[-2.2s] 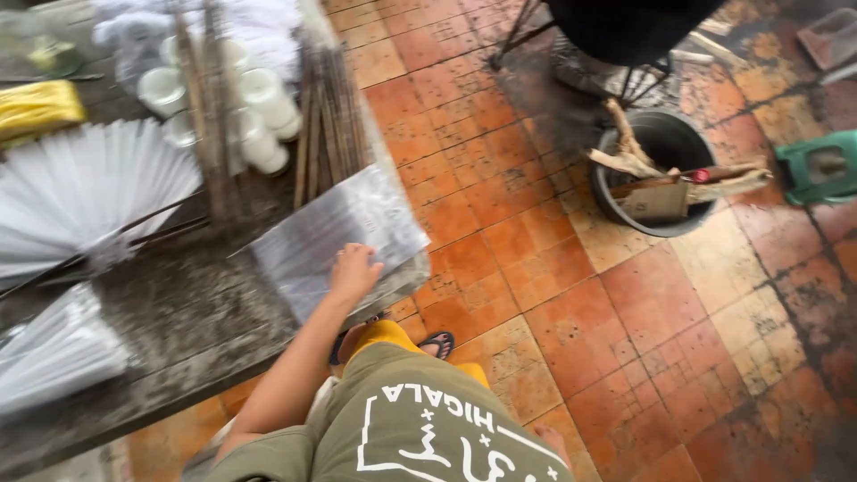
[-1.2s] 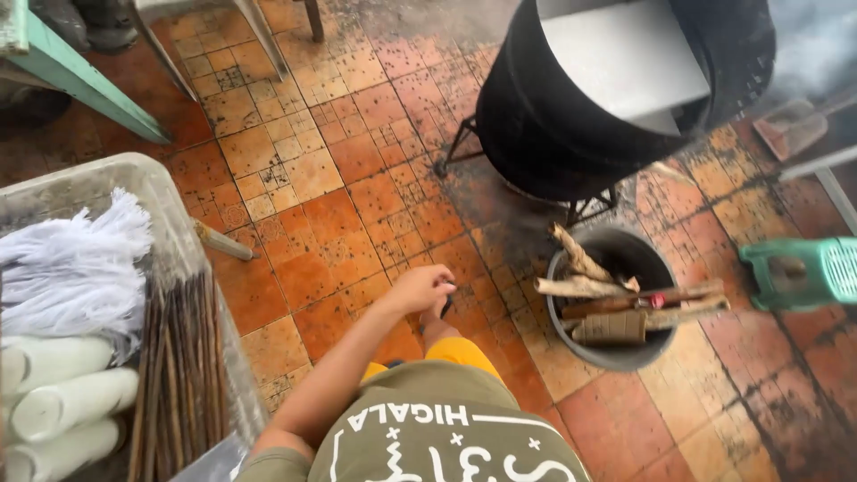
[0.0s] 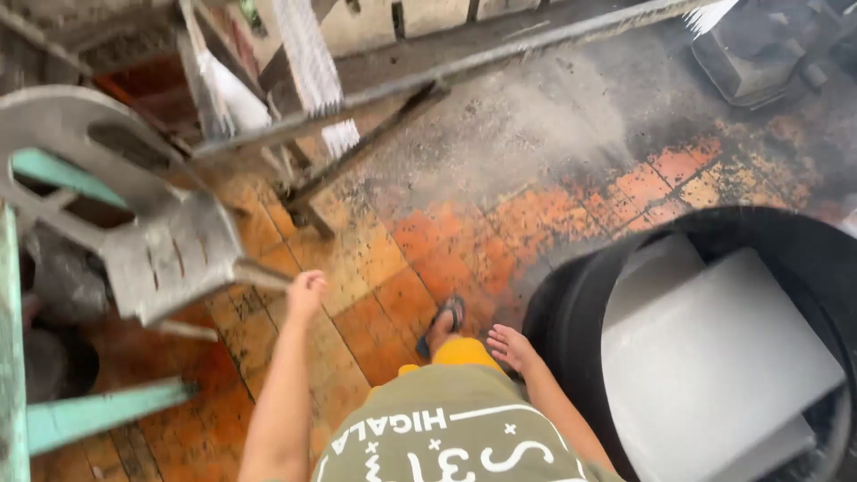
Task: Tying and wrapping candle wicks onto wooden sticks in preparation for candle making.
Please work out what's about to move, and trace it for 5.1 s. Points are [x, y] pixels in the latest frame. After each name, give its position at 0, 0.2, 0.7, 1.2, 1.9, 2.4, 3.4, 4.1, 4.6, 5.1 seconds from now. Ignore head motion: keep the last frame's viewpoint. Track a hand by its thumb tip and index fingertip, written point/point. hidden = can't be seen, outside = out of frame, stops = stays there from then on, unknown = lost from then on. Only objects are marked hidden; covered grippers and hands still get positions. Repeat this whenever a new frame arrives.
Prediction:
left hand: [327, 288]/[324, 282] [399, 239]/[399, 235] [497, 35]/[501, 41] outside outside outside outside outside outside outside
right hand: [499, 332]/[496, 332] [512, 244]/[508, 244] [573, 175]/[566, 180] [711, 151]/[709, 152] outside outside outside outside unknown

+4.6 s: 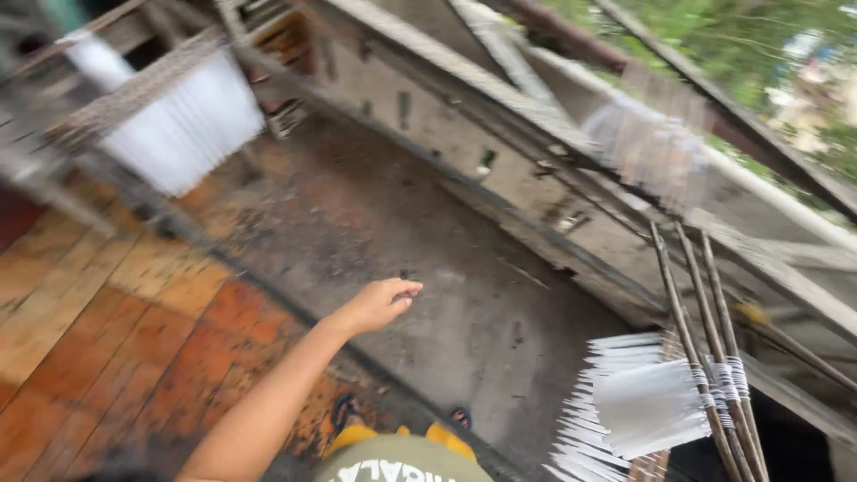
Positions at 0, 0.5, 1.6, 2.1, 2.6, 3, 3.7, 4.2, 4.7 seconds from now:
bundle of wooden sticks with white candles: [644, 225] [349, 223] outside outside outside hidden hidden hidden hidden
left hand: [409, 298]/[421, 286] [89, 297]/[125, 259] outside outside unknown

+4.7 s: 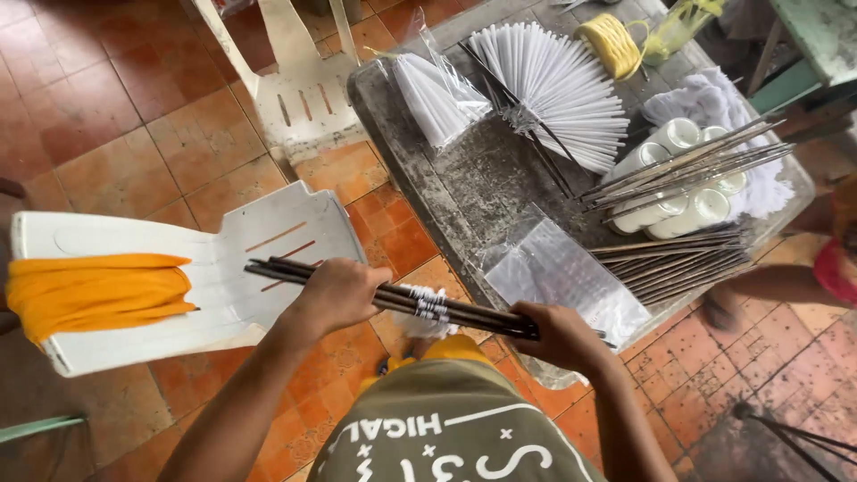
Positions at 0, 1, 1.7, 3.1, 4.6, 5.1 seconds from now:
bundle of wooden sticks with white candles: [428, 307] [494, 178] [468, 225] [455, 219] stops
single dark stick with white candles: hidden hidden hidden [513, 124] outside outside
left hand: [376, 302]/[380, 295] [454, 141]/[473, 130] [432, 199]/[442, 189] [493, 115]/[485, 106] outside outside
right hand: [510, 347]/[507, 322] [536, 224]/[549, 212] [490, 262]/[497, 251] [490, 214]/[512, 206] [493, 119]/[495, 85] [533, 179]/[527, 180]

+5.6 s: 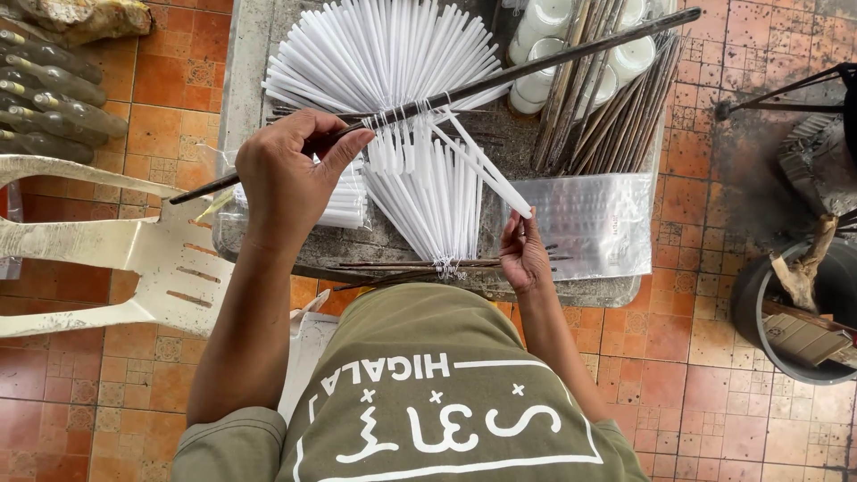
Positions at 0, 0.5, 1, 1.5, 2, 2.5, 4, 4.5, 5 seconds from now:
single dark stick with white candles: [412, 110] [425, 118] [422, 118] [366, 105] [413, 202] [443, 200] hidden hidden [478, 78]
left hand: [367, 124]/[346, 136] [380, 132]/[355, 139] [383, 136]/[355, 141] [330, 126]/[298, 138] [397, 203]/[383, 196] [462, 263]/[431, 191] outside outside [244, 6]/outside
right hand: [530, 214]/[524, 208] [534, 213]/[525, 217] [485, 230]/[489, 218] [474, 275]/[470, 267] [438, 225]/[450, 193] [460, 246]/[471, 219] unknown

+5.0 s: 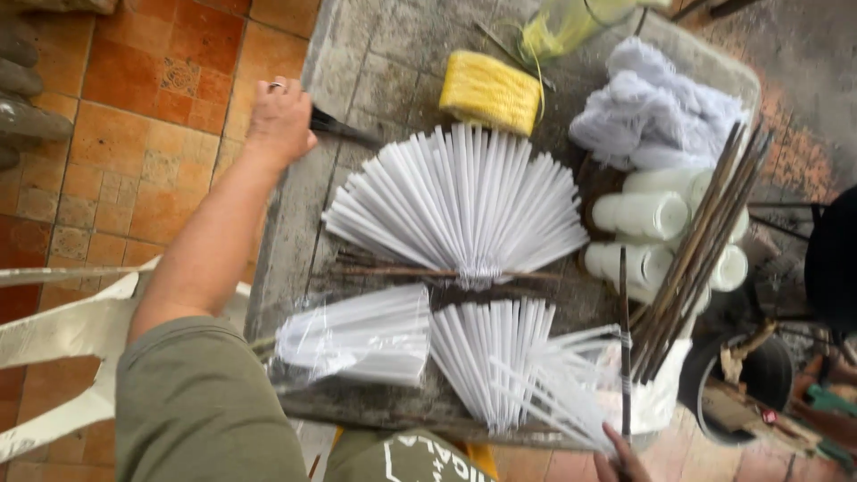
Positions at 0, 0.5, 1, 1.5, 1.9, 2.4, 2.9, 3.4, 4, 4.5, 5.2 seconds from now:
single dark stick with white candles: [625, 361] [652, 477] [600, 453] [610, 426] stops
black-handled scissors: [328, 126] [304, 296] outside outside outside outside [521, 480] [521, 472] [524, 468] [523, 474] [514, 461]
left hand: [312, 131]/[301, 105] [293, 297]/[266, 277] outside outside outside outside/[479, 461] outside/[490, 449] [495, 473]/[488, 441] [505, 477]/[494, 444] [497, 478]/[490, 449] [490, 469]/[487, 437]
right hand: [607, 448]/[609, 413] outside [603, 475]/[592, 462] [595, 446]/[596, 435] [528, 393]/[531, 386] [530, 440]/[538, 438] [534, 442]/[544, 442] [534, 433]/[545, 435] [533, 429]/[545, 433] [536, 428]/[551, 435] [539, 432]/[551, 438]

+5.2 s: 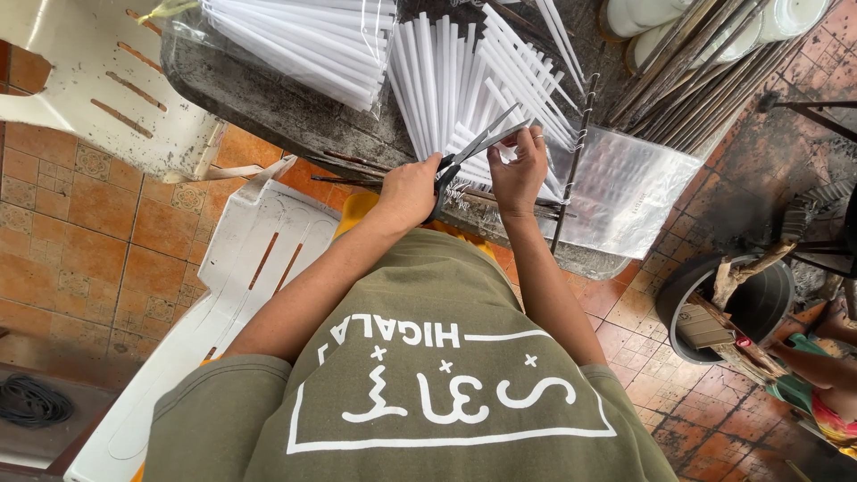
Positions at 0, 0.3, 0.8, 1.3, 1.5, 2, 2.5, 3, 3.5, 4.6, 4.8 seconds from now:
single dark stick with white candles: [577, 157] [577, 157] [577, 157] [577, 157] [577, 157] [577, 157] [581, 156] [584, 171] [570, 154] [486, 170] [451, 159]
black-handled scissors: [455, 161] [456, 165] [454, 162] [431, 158] [377, 146] [417, 175] [271, 118] [300, 107] [284, 142] stops
left hand: [432, 194]/[436, 162] [430, 194]/[438, 169] [429, 195]/[436, 160] [441, 193]/[437, 174] [402, 168]/[397, 149] [429, 202]/[416, 175] [248, 136]/[264, 108] [270, 107]/[274, 91] [469, 62]/outside [486, 159]/[464, 168] [446, 157]/[411, 162]
right hand: [494, 149]/[505, 148] [492, 150]/[503, 148] [487, 152]/[498, 150] [488, 144]/[496, 143] [485, 141]/[487, 138] [498, 136]/[498, 130] [552, 201]/[572, 192] [567, 238]/[568, 240] [572, 247]/[575, 245] [476, 196]/[484, 192] [472, 199]/[482, 196]

